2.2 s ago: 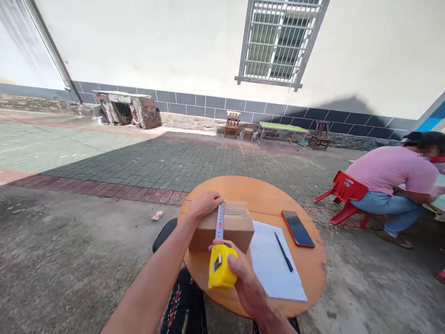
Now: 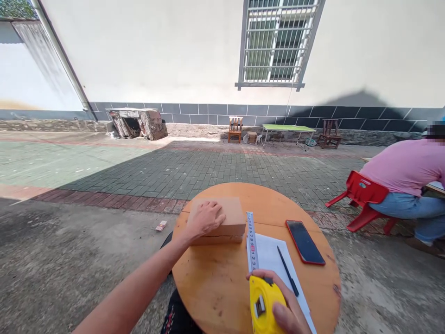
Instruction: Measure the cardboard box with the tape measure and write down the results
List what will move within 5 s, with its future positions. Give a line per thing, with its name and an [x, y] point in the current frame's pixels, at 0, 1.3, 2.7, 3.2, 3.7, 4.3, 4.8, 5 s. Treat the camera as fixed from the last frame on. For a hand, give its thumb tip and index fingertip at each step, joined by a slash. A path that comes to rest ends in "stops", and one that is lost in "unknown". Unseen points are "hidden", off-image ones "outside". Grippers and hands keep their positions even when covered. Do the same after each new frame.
yellow tape measure: hidden [218, 239] [221, 226] [214, 212] stops
black pen: [288, 271] [288, 271] [288, 271] [288, 271] [287, 257] outside outside outside
left hand: [222, 214]/[221, 210] [196, 228]/[196, 219] [195, 283]/[201, 268] [207, 294]/[213, 281] [206, 293]/[212, 282] [229, 305]/[234, 295] [255, 309]/[260, 299] [256, 306]/[261, 295]

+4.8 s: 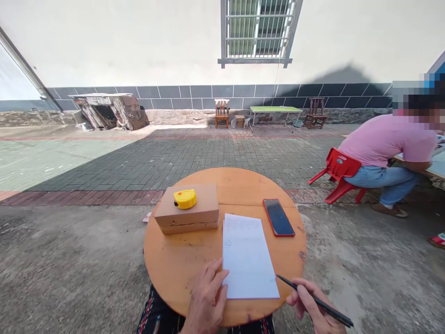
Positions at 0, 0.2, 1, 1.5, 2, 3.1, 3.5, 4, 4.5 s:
black pen: [314, 301] [309, 295] [280, 232] [272, 226] stops
left hand: [222, 284]/[229, 274] [225, 281]/[230, 270] [251, 256]/[259, 257] [251, 249]/[258, 244] stops
right hand: [299, 285]/[291, 283] [296, 284]/[288, 283] [268, 230]/[265, 232] [261, 226]/[259, 228] stops

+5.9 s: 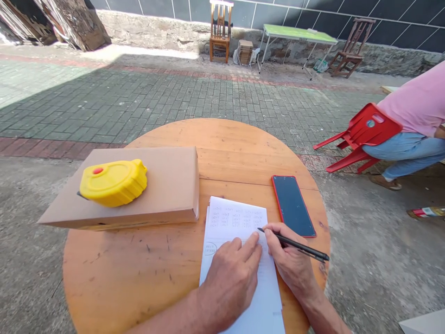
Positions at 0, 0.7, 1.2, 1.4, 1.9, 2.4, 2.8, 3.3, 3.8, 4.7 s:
black pen: [293, 243] [301, 246] [296, 244] [297, 244] [301, 245] [297, 243] [299, 244] [310, 250] [301, 243] [288, 250]
left hand: [250, 264]/[261, 252] [253, 266]/[262, 252] [256, 267]/[264, 253] [256, 267]/[263, 254] [255, 267]/[263, 253] [256, 267]/[263, 254] [255, 268]/[263, 254] [256, 267]/[263, 253] [254, 269]/[262, 257] outside/[211, 317]
right hand: [269, 230]/[264, 235] [272, 230]/[268, 236] [271, 230]/[266, 235] [271, 230]/[266, 234] [274, 230]/[269, 234] [272, 229]/[268, 233] [273, 230]/[268, 235] [279, 229]/[275, 227] [279, 223]/[274, 215] [277, 229]/[270, 215]

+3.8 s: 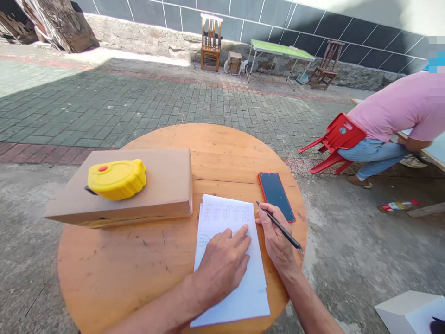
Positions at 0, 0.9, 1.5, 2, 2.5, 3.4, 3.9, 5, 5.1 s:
yellow tape measure: [117, 179] [117, 179] [117, 179] [117, 179] [117, 179] [116, 178] [167, 153] [215, 276] [230, 293]
brown cardboard box: [127, 189] [127, 189] [127, 189] [127, 189] [127, 189] [127, 189] [127, 189] [102, 266] [82, 283]
black pen: [280, 226] [273, 241] [266, 271] [261, 261] stops
left hand: [243, 255]/[250, 244] [196, 326]/[206, 296] [208, 331]/[214, 298] [209, 330]/[214, 297] [207, 332]/[213, 298] [215, 333]/[209, 292] [28, 294]/[24, 254] unknown
right hand: [263, 213]/[259, 207] [261, 218]/[256, 207] [273, 241]/[257, 225] [278, 239]/[266, 225] [278, 239]/[266, 225] [89, 202]/[114, 158] [125, 167]/[171, 146] [224, 306]/[221, 264] [247, 329]/[231, 280]

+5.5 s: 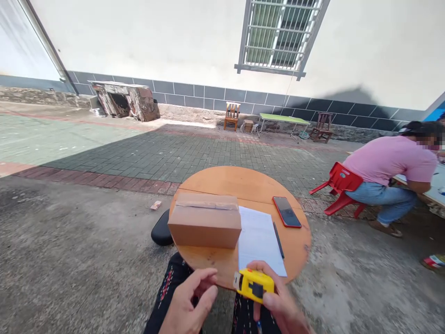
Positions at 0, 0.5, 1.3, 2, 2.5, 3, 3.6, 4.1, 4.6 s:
yellow tape measure: [254, 286] [247, 305] [253, 196] [263, 203] [263, 204] [263, 218] [200, 295] [215, 285] [212, 267]
left hand: [212, 286]/[214, 276] [221, 300]/[209, 309] [174, 194]/[168, 204] [180, 199]/[173, 205] [181, 197]/[175, 206] [180, 172]/[179, 180] [210, 193]/[208, 199] [209, 197]/[209, 201] [210, 192]/[207, 198]
right hand: [265, 297]/[248, 269] [254, 316]/[242, 288] [245, 197]/[251, 198] [257, 203]/[263, 205] [257, 203]/[263, 207] [252, 220]/[255, 226] [204, 278]/[192, 267] [217, 263]/[205, 262] [211, 241]/[204, 242]

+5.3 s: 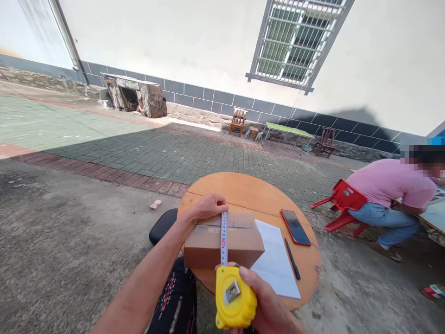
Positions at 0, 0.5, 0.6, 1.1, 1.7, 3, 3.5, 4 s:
yellow tape measure: [234, 297] [232, 297] [232, 301] [236, 303] [267, 310] [235, 228] [235, 235] [233, 246]
brown cardboard box: [224, 240] [224, 240] [224, 240] [224, 240] [223, 240] [222, 210] stops
left hand: [225, 208]/[222, 212] [225, 208]/[222, 212] [225, 207]/[222, 212] [230, 198]/[221, 209] [219, 258]/[230, 242] [217, 204]/[219, 201] [219, 206]/[227, 205] [219, 205]/[227, 206]
right hand: [239, 264]/[218, 273] [238, 270]/[218, 265] [238, 268]/[219, 264] [238, 274]/[226, 271] [275, 313]/[252, 277] [232, 208]/[226, 218] [232, 214]/[224, 225] [231, 224]/[222, 233]

